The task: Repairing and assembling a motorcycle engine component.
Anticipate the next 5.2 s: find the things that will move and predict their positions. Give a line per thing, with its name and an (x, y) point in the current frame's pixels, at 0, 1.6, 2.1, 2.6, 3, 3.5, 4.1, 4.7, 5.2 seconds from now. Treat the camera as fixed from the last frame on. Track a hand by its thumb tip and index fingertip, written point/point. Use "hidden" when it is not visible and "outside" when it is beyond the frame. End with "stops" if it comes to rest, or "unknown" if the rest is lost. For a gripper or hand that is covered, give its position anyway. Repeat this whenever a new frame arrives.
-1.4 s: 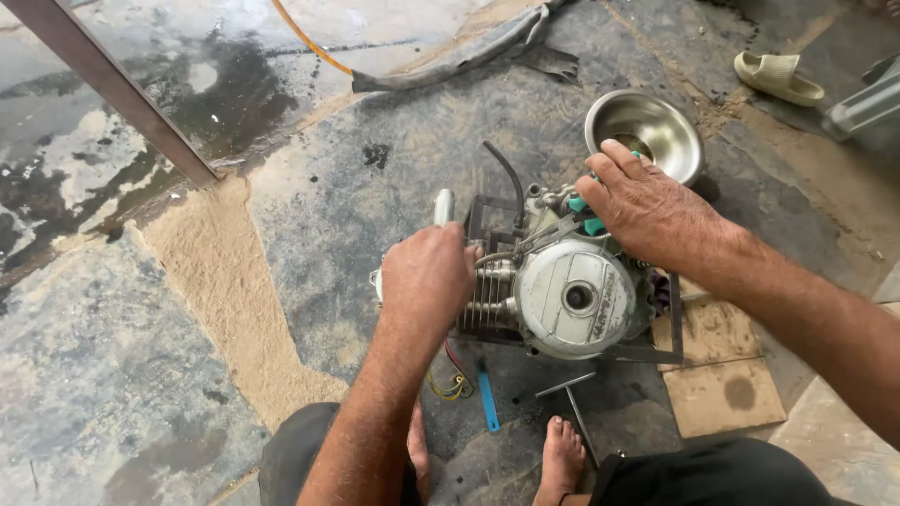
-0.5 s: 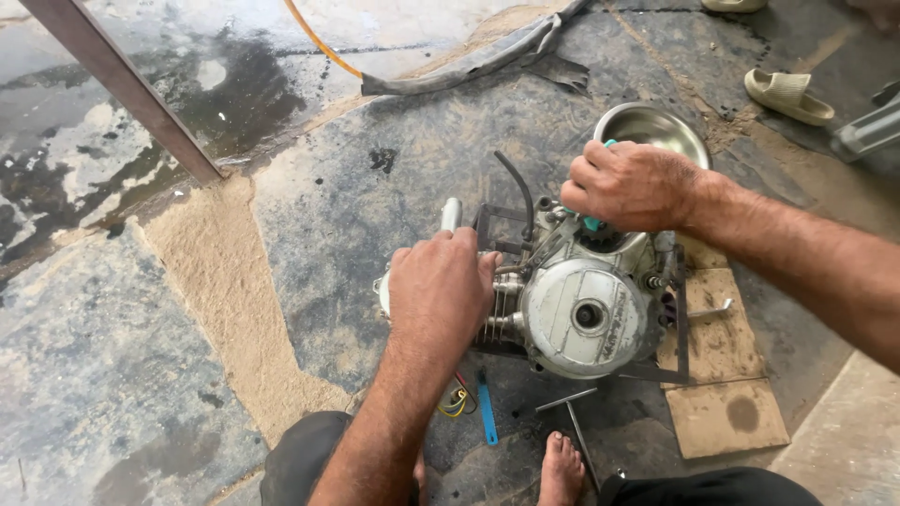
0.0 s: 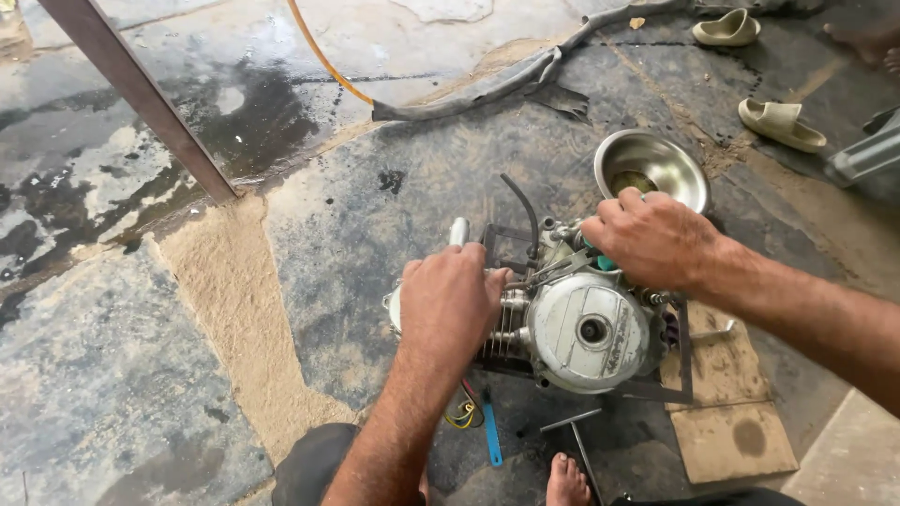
teal-handled long-nose pliers: (598, 257) hidden hidden (681, 286) (673, 287) (642, 293) (650, 295) (662, 302) (664, 305)
left hand: (507, 277)/(472, 277) (498, 286)/(487, 296) (504, 300)/(491, 285) (507, 280)/(487, 278) (504, 285)/(486, 283) (497, 287)/(489, 289) (493, 291)/(505, 288) (508, 284)/(492, 282) (507, 279)/(489, 280)

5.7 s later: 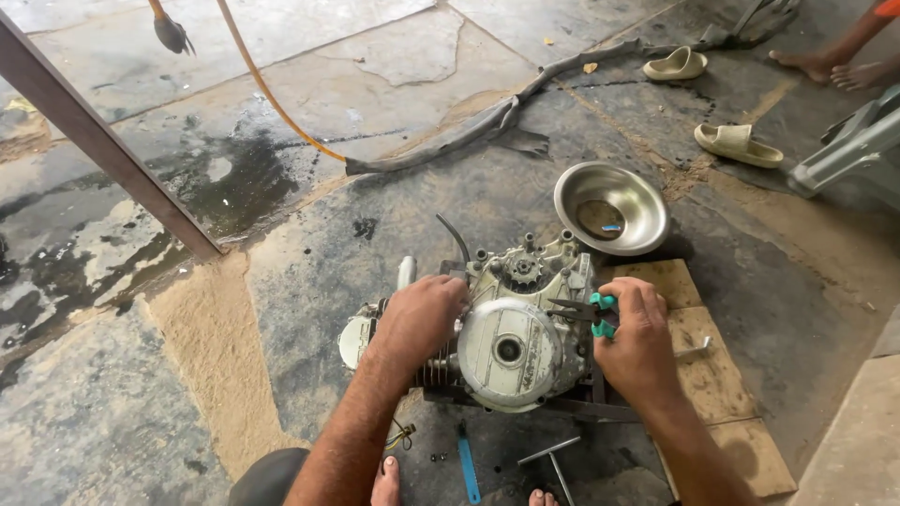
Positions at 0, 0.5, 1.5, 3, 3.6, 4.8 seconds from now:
teal-handled long-nose pliers: (598, 313) (587, 314) (602, 311) (618, 285) (596, 287) (572, 309)
left hand: (454, 310)/(457, 306) (468, 300)/(453, 312) (459, 301)/(462, 306) (475, 304)/(453, 314) (467, 306)/(447, 318) (466, 280)/(453, 295)
right hand: (603, 320)/(607, 289) (600, 318)/(596, 287) (605, 328)/(610, 300) (606, 339)/(618, 263) (609, 330)/(619, 260) (598, 310)/(588, 295)

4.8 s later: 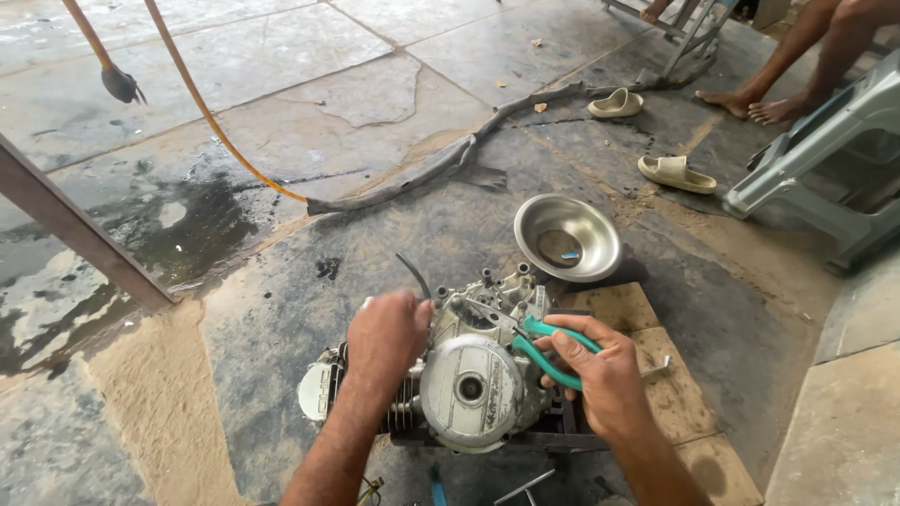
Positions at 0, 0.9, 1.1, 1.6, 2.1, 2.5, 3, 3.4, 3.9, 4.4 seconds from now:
teal-handled long-nose pliers: (529, 336) (544, 340) (542, 356) (546, 346) (584, 346) (588, 357) (587, 326) (591, 340) (591, 343) (567, 368)
left hand: (425, 312)/(413, 329) (431, 304)/(423, 299) (441, 296)/(424, 299) (442, 300)/(425, 303) (439, 296)/(420, 305) (430, 303)/(421, 306) (526, 355)/(519, 339) (519, 340)/(510, 344) (507, 338)/(504, 328) (548, 389)/(563, 315)
right hand: (554, 335)/(543, 321) (579, 331)/(562, 322) (589, 342)/(561, 331) (599, 334)/(582, 327) (666, 323)/(640, 319) (642, 320)/(618, 326) (667, 306)/(634, 307) (674, 316)/(637, 319) (673, 314)/(636, 318) (622, 330)/(593, 337)

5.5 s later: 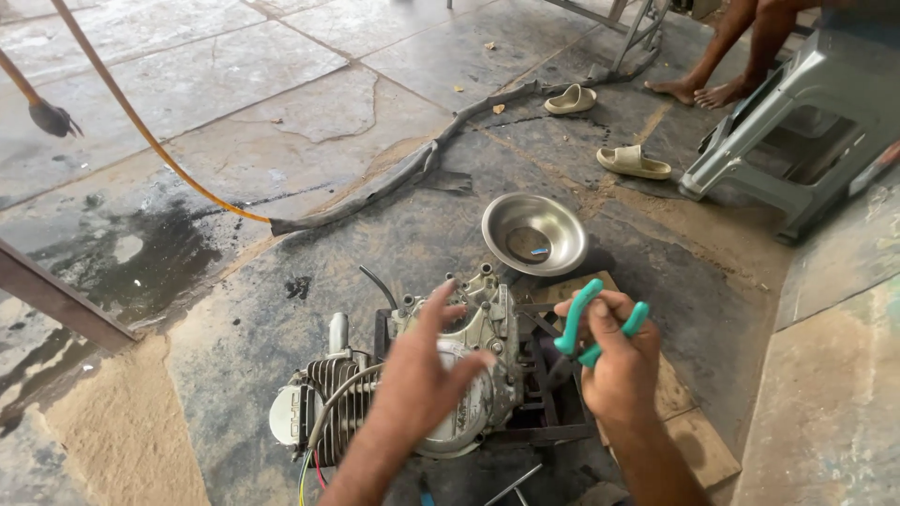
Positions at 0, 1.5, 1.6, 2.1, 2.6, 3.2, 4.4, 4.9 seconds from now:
teal-handled long-nose pliers: (581, 342) (549, 366) (562, 362) (582, 347) (566, 356) (567, 360) (536, 354) (529, 352)
left hand: (497, 363)/(455, 282) (444, 384)/(457, 336) (435, 385)/(450, 335) (480, 439)/(470, 361) (485, 440)/(473, 372) (486, 436)/(475, 373) (483, 422)/(472, 356) (485, 412)/(470, 354)
right hand: (599, 306)/(580, 301) (547, 356)/(574, 313) (565, 345)/(590, 307) (599, 312)/(612, 272) (583, 344)/(596, 291) (589, 359)/(591, 277) (559, 352)/(588, 294) (553, 358)/(564, 277)

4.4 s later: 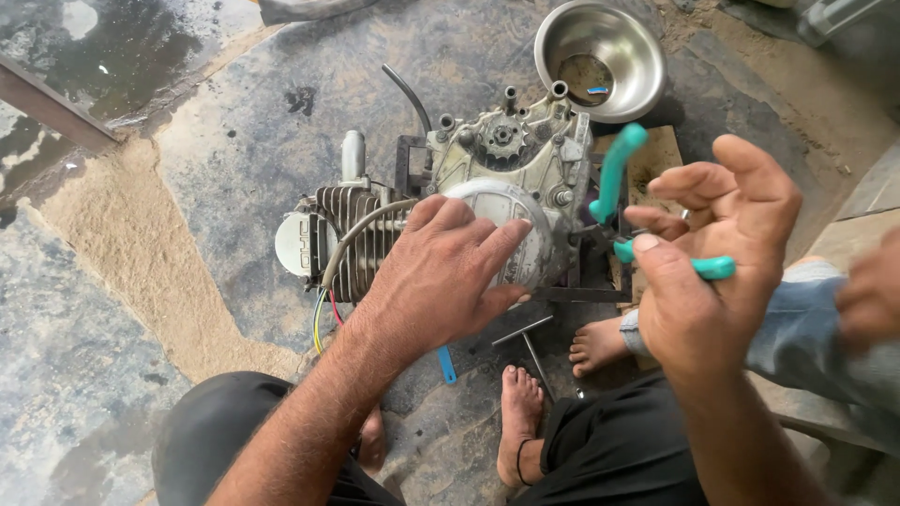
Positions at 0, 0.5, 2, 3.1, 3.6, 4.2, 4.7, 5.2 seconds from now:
teal-handled long-nose pliers: (616, 232) (605, 228) (657, 247) (636, 225) (641, 236) (645, 240) (644, 250) (677, 212)
left hand: (518, 298)/(520, 221) (524, 287)/(518, 218) (544, 216)/(541, 152) (551, 234)/(541, 167) (556, 237)/(544, 172) (564, 241)/(550, 173) stops
right hand: (650, 234)/(724, 161) (641, 242)/(688, 131) (767, 189)/(730, 176) (700, 213)/(726, 145) (695, 228)/(767, 155) (698, 223)/(747, 173) (725, 239)/(690, 191) (796, 170)/(765, 119)

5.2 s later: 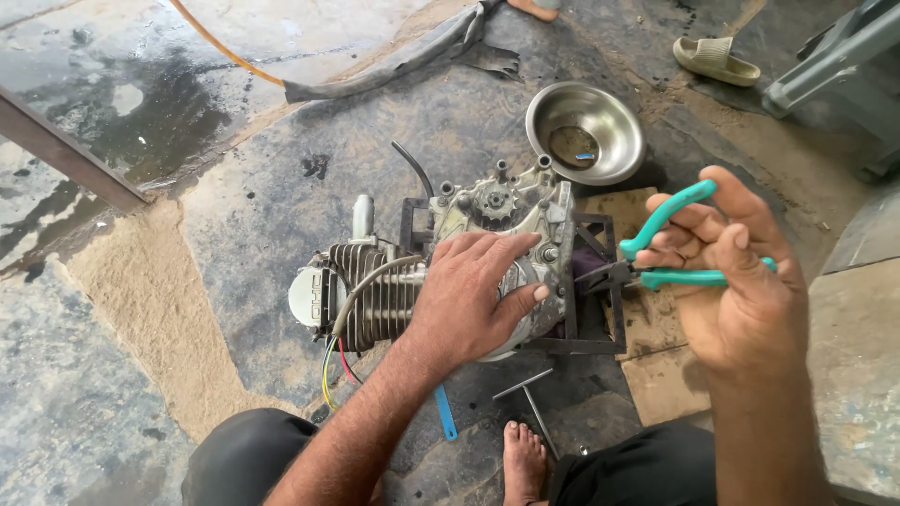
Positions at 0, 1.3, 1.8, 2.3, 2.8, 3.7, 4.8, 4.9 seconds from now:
teal-handled long-nose pliers: (643, 264) (620, 280) (638, 274) (613, 280) (620, 281) (598, 286) (611, 281) (610, 283)
left hand: (547, 292)/(531, 233) (537, 292)/(529, 234) (528, 283)/(528, 233) (530, 286)/(527, 235) stops
right hand: (732, 230)/(705, 188) (707, 248)/(681, 238) (738, 233)/(729, 194) (679, 262)/(677, 211) (675, 272)/(709, 205) (686, 245)/(631, 261) (654, 264)/(678, 203) (651, 269)/(675, 208)

